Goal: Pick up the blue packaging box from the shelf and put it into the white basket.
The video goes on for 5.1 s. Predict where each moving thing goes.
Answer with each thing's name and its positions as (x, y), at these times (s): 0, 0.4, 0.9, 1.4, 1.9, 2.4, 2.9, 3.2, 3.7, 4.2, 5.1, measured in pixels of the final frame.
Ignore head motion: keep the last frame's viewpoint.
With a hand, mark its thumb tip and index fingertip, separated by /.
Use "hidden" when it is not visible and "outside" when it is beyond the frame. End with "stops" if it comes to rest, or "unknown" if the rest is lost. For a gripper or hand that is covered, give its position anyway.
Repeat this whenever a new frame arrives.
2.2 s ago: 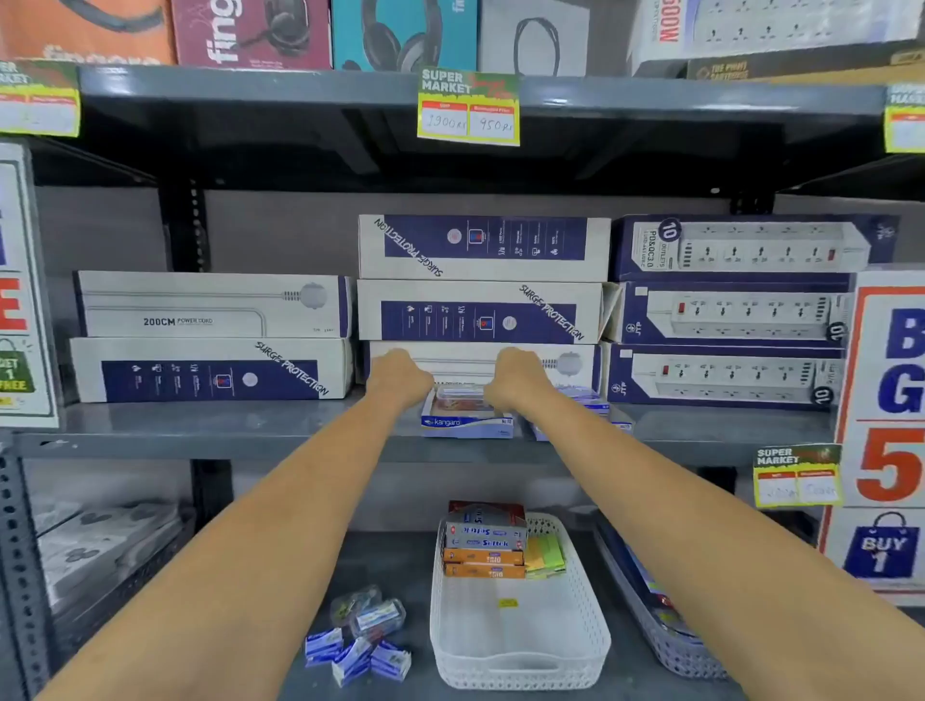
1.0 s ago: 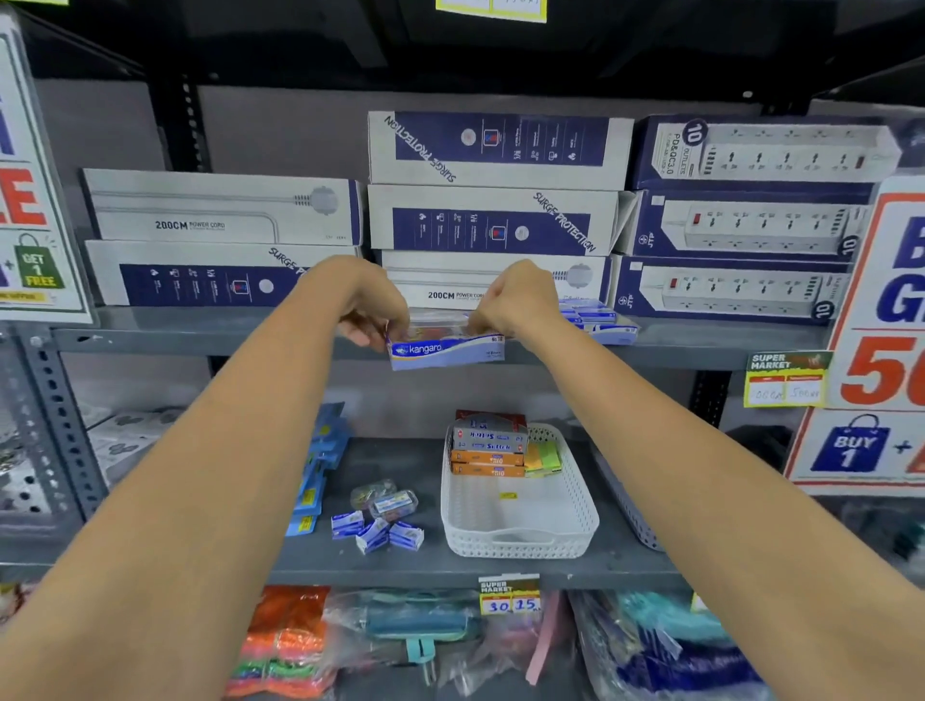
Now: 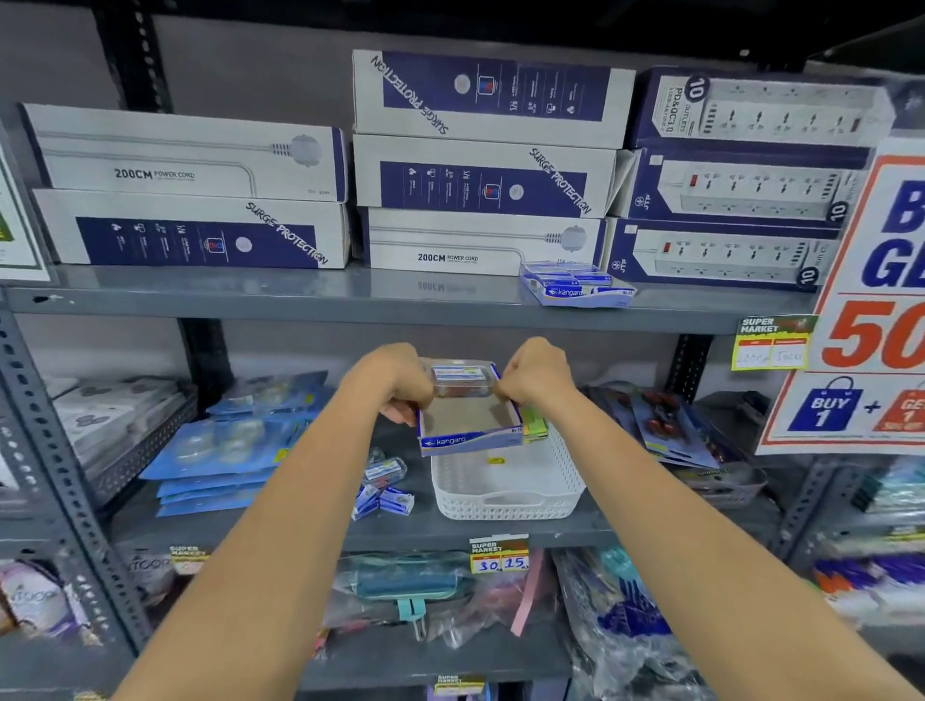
shallow blue Kangaro tray with a clear case: (467, 412) (481, 415) (472, 450) (475, 472) stops
blue Kangaro carton full of staple boxes: (578, 286) (578, 286) (578, 286) (578, 286) (578, 286) (578, 286) (578, 286) (578, 286) (574, 287) (544, 284) (504, 376)
left hand: (417, 403)/(419, 407) (441, 412)/(446, 413) (441, 454)/(440, 443) (436, 463)/(438, 455) (440, 462)/(440, 453) (495, 424)/(476, 421) (510, 204)/(460, 178) (532, 263)/(518, 278) (528, 272)/(530, 279) (496, 249)/(497, 265) (450, 352)/(442, 381)
right hand: (494, 388)/(503, 383) (501, 400)/(510, 395) (503, 443)/(499, 438) (506, 470)/(501, 461) (494, 476)/(501, 466) (513, 444)/(519, 442) (607, 248)/(610, 256) (610, 254)/(632, 266) (593, 271)/(616, 274) (556, 268)/(564, 282) (528, 357)/(534, 371)

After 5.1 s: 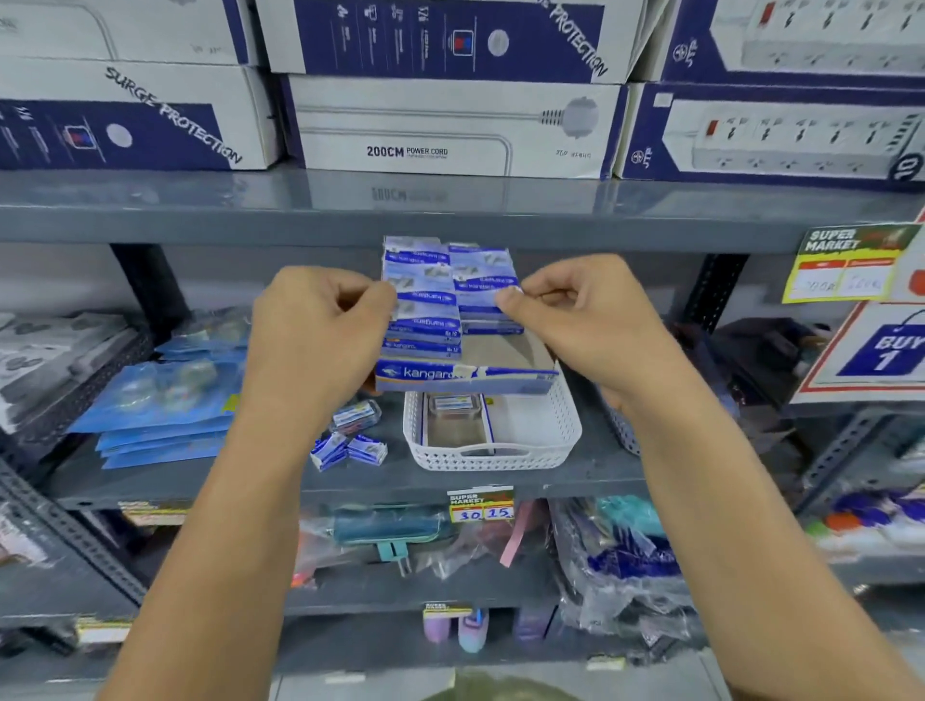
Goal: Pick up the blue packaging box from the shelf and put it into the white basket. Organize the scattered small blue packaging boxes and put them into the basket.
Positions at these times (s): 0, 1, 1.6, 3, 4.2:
blue Kangaro carton full of staple boxes: (462, 321) (530, 394) (523, 411) (504, 414) (504, 414)
small blue staple boxes: (367, 451) (367, 451) (367, 451) (366, 451) (445, 383)
left hand: (382, 287)/(377, 328) (502, 395)/(506, 396) (499, 414)/(491, 415) (331, 476)/(272, 430) (343, 490)/(276, 448)
right hand: (499, 293)/(509, 311) (552, 386)/(557, 393) (547, 413)/(555, 405) (345, 419)/(358, 411) (437, 391)/(442, 377)

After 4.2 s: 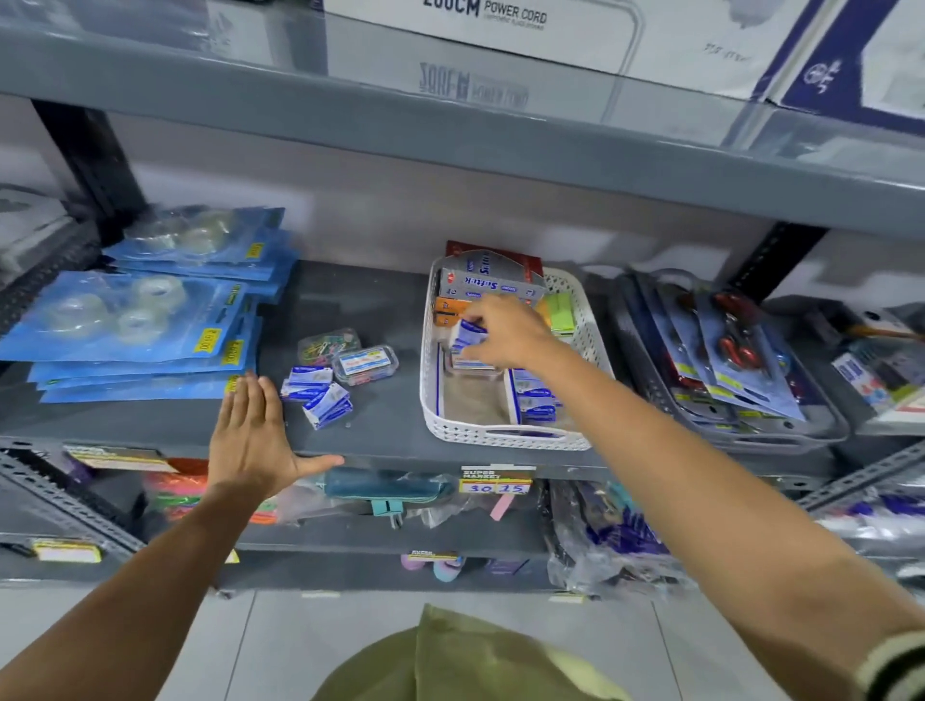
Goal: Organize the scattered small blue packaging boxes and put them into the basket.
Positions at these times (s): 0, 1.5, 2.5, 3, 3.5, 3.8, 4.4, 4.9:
small blue staple boxes: (468, 338) (565, 407) hidden hidden hidden hidden hidden hidden
small blue staple boxes: (328, 406) (328, 406) (328, 406) (321, 410) (321, 412) (332, 407) (524, 394) (542, 411)
left hand: (344, 456)/(261, 394) (341, 450)/(265, 383) (342, 451)/(262, 384) (343, 450)/(263, 382) (343, 449)/(265, 383) (341, 450)/(264, 379) (368, 455)/(283, 386) (367, 457)/(286, 386)
right hand: (465, 353)/(471, 335) (563, 422)/(567, 398) (487, 358)/(491, 343) (335, 414)/(312, 389) (331, 415)/(325, 397) (337, 419)/(346, 399) (527, 409)/(525, 384) (555, 417)/(535, 401)

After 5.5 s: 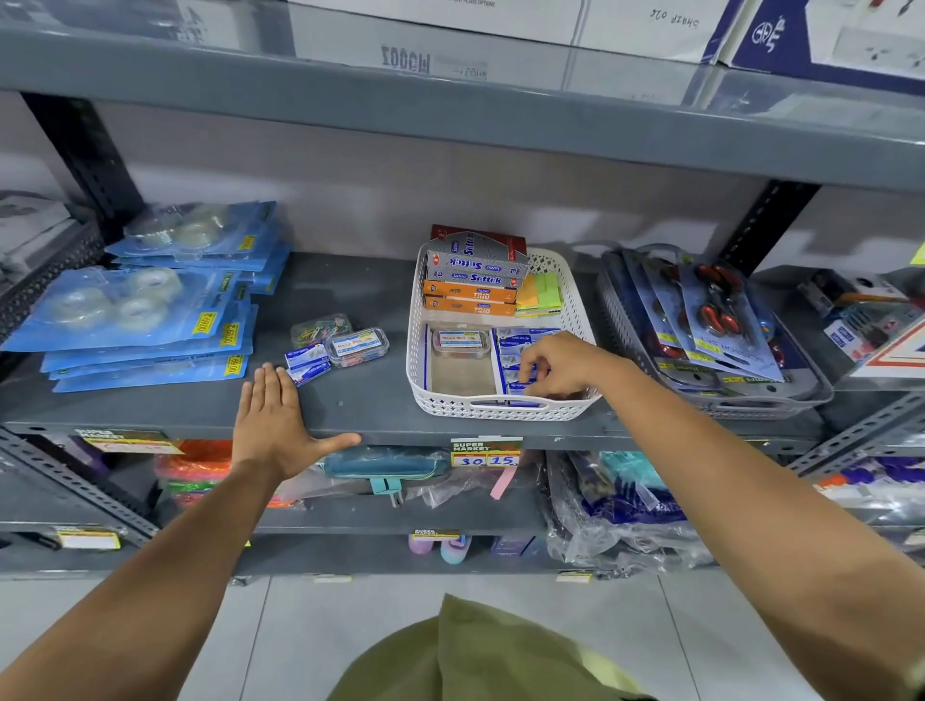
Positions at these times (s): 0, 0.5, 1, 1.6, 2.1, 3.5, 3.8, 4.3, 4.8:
small blue staple boxes: (308, 363) (308, 363) (308, 363) (308, 363) (313, 365) (391, 337) (459, 326) (559, 383) (557, 386)
left hand: (358, 432)/(281, 368) (358, 431)/(281, 367) (358, 432)/(281, 367) (358, 430)/(277, 364) (357, 430)/(266, 365) (422, 440)/(370, 353) (439, 435)/(393, 353) stops
right hand: (525, 395)/(525, 385) (533, 380)/(546, 387) (521, 387)/(547, 369) (493, 341)/(513, 325) (312, 376)/(311, 342) (389, 352)/(382, 328) (463, 337)/(462, 314) (582, 384)/(572, 379) (577, 391)/(557, 380)

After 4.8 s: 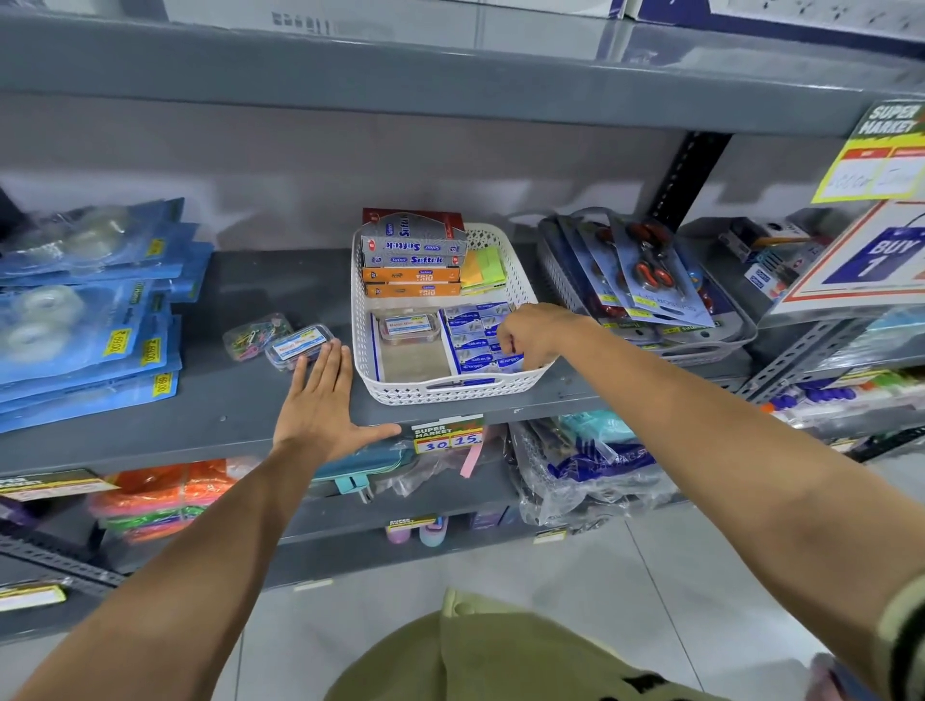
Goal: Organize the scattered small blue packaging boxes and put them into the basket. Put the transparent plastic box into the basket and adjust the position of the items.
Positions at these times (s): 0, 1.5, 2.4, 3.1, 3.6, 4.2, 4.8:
clear plastic paper clip box with label: (299, 345) (299, 345) (263, 365) (251, 338) (379, 335) (407, 348) hidden
left hand: (400, 421)/(344, 344) (326, 436)/(272, 362) (304, 438)/(224, 372) stops
right hand: (530, 361)/(509, 353) (341, 318)/(342, 310) (270, 365)/(272, 346) (260, 313)/(251, 344) (389, 358)/(374, 332) (416, 364)/(415, 342) (311, 324)/(310, 289)

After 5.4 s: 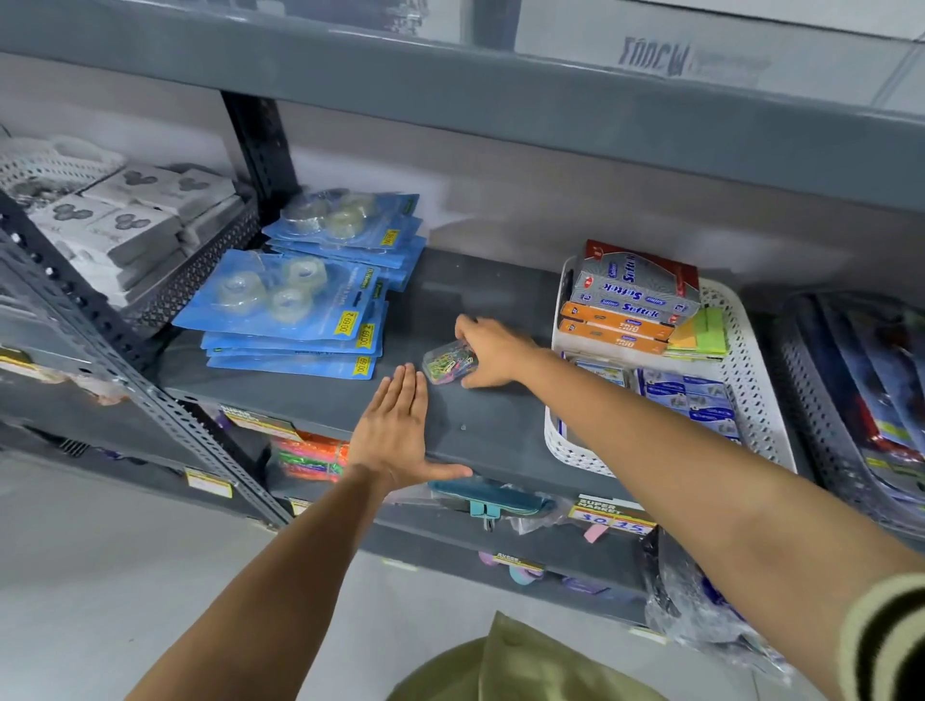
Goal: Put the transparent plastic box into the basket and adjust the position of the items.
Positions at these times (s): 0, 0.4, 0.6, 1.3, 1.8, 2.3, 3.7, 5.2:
clear plastic box of colorful clips: (449, 361) (456, 365) (455, 394) (527, 399) (619, 425) (604, 435) (611, 440) (611, 440)
left hand: (473, 464)/(417, 369) (474, 466)/(419, 369) (475, 467)/(429, 375) (473, 467)/(417, 370) (474, 466)/(420, 370) (474, 467)/(419, 371) (475, 466)/(421, 369) (629, 427)/(621, 337)
right hand: (464, 382)/(464, 342) (467, 389)/(470, 352) (466, 419)/(470, 372) (542, 377)/(537, 397) (625, 398)/(626, 407) (606, 434)/(609, 423) (593, 427)/(576, 407) (704, 471)/(685, 399)

